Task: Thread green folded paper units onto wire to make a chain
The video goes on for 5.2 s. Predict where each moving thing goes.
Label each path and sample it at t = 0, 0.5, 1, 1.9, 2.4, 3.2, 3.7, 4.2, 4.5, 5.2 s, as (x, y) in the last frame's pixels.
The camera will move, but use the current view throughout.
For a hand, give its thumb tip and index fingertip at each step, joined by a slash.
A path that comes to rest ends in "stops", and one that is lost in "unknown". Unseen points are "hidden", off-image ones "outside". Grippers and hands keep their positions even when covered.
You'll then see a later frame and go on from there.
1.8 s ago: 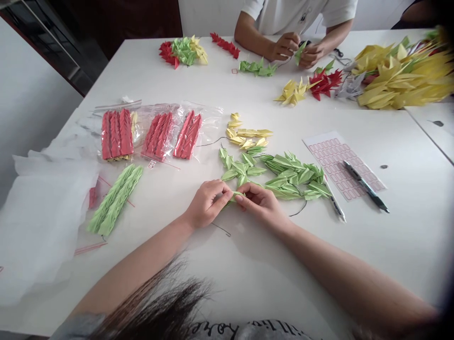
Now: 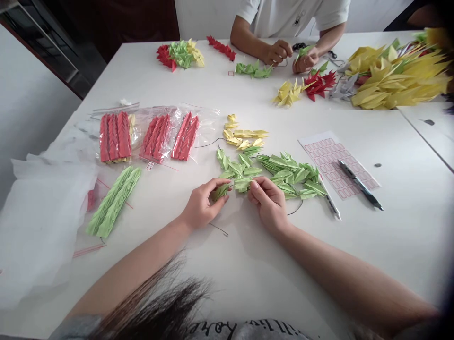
left hand: (229, 197)/(231, 184) (229, 197)/(228, 187) (215, 198)/(232, 185) (216, 201)/(229, 201) (216, 202)/(229, 197) (218, 183)/(225, 184) (218, 183)/(225, 185) (218, 184)/(225, 182) (220, 183)/(224, 182) (228, 196)/(226, 187)
right hand: (252, 182)/(248, 189) (249, 182)/(244, 186) (249, 183)/(241, 182) (250, 181)/(243, 185) (246, 184)/(239, 181) (243, 186)/(241, 185) (247, 181)/(248, 189) (248, 180)/(248, 187) (246, 183)/(246, 188) (244, 184)/(241, 187)

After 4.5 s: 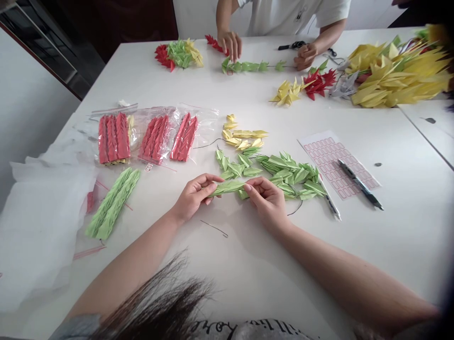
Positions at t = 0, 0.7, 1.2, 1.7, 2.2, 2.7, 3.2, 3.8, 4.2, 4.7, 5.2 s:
compact stack of green folded paper units: (227, 188) (223, 190) (223, 194) (222, 195) (224, 192) (225, 193) (226, 195) (228, 192) (232, 188) (237, 195) (237, 199)
left hand: (218, 184)/(223, 183) (227, 197)/(225, 188) (228, 199)/(230, 193) (228, 198)/(236, 191) (225, 192)/(231, 188) (226, 194)/(229, 187) (225, 196)/(228, 188) (222, 187)/(229, 185) (220, 181)/(227, 189) (227, 190)/(233, 203) (226, 192)/(233, 207)
right hand: (245, 184)/(245, 189) (243, 185)/(240, 188) (241, 191)/(238, 192) (237, 193)/(234, 194) (252, 186)/(247, 183) (246, 191)/(250, 176) (235, 199)/(232, 193) (235, 198)/(233, 190) (235, 197)/(236, 181) (232, 201)/(230, 187) (231, 203)/(229, 191)

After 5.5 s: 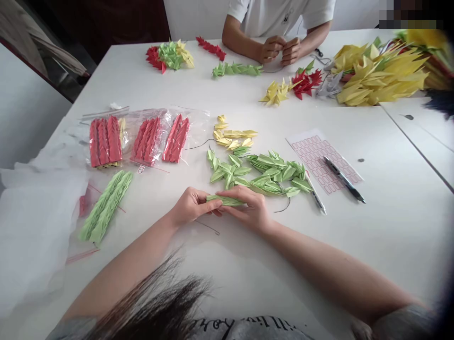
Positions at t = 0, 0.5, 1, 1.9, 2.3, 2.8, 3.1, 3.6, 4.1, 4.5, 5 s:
compact stack of green folded paper units: (225, 201) (224, 197) (221, 199) (216, 198) (217, 196) (214, 194) (213, 198) (212, 189) (208, 188) (189, 173) (179, 183)
loose strand of green folded paper units: hidden hidden hidden hidden hidden hidden hidden hidden hidden (242, 185) (233, 194)
left hand: (223, 203)/(222, 210) (220, 198)/(218, 210) (218, 200)/(219, 207) (217, 198)/(218, 206) (217, 197)/(217, 206) (218, 198)/(219, 205) (222, 202)/(222, 199) (214, 187)/(212, 194) (209, 185)/(206, 192) (188, 173)/(185, 181) (179, 178)/(177, 185)
right hand: (220, 206)/(217, 195) (218, 211)/(221, 183) (220, 205)/(222, 196) (222, 205)/(222, 194) (224, 203)/(227, 185) (226, 192)/(229, 198) (223, 197)/(225, 200) (228, 186)/(229, 192) (226, 189)/(229, 195) (241, 190)/(241, 183) (221, 198)/(220, 182)

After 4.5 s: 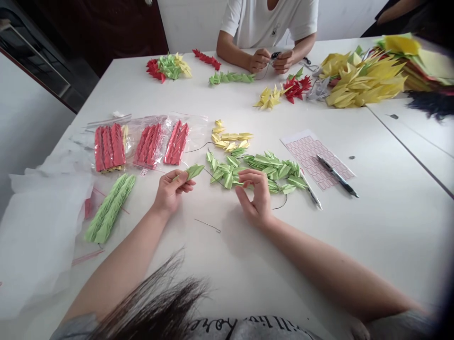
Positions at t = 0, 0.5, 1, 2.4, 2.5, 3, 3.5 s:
compact stack of green folded paper units: (190, 173) (181, 181) (174, 184) (178, 187) stops
loose strand of green folded paper units: (240, 182) (232, 193) (237, 193) (225, 202) stops
left hand: (189, 172)/(187, 181) (181, 178)/(179, 185) (175, 180)/(173, 183) (220, 202)/(222, 198) (219, 202)/(221, 198) (221, 203)/(220, 201) (220, 204)/(223, 203)
right hand: (240, 187)/(239, 180) (221, 197)/(220, 182) (236, 196)/(226, 184) (231, 203)/(228, 201) (228, 207)/(227, 203) (229, 210)/(230, 209) (225, 209)/(224, 201)

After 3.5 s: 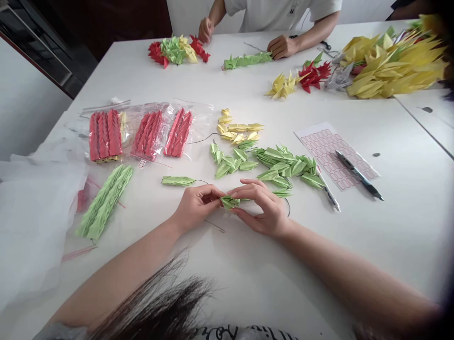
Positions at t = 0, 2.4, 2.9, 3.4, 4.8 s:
loose strand of green folded paper units: (231, 202) (239, 199) (239, 199) (236, 191) (233, 190)
long thin wire needle: (214, 225) (214, 225) (214, 225) (214, 225) (213, 209)
left hand: (225, 200)/(228, 200) (230, 198)/(223, 202) (228, 193)/(222, 200) (222, 188)/(219, 185) (219, 190)/(217, 185)

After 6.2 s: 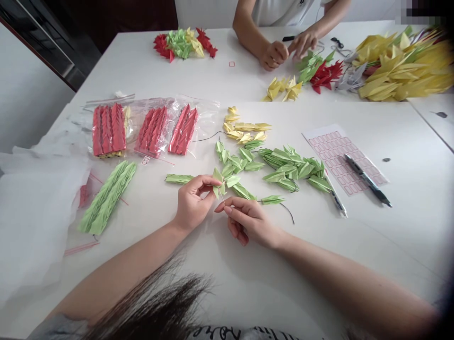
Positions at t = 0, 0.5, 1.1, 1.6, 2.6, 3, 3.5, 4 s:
loose strand of green folded paper units: (233, 187) (233, 187) (232, 187) (232, 187) (230, 198) stops
left hand: (215, 191)/(220, 185) (220, 190)/(220, 185) (223, 183)/(219, 183) (222, 184)/(219, 184) (220, 206)/(238, 207) stops
right hand: (222, 206)/(218, 214) (222, 205)/(218, 213) (223, 204)/(219, 213) (227, 216)/(218, 211) (248, 191)/(237, 202) (244, 195)/(235, 205) (242, 188)/(235, 200) (243, 196)/(235, 206)

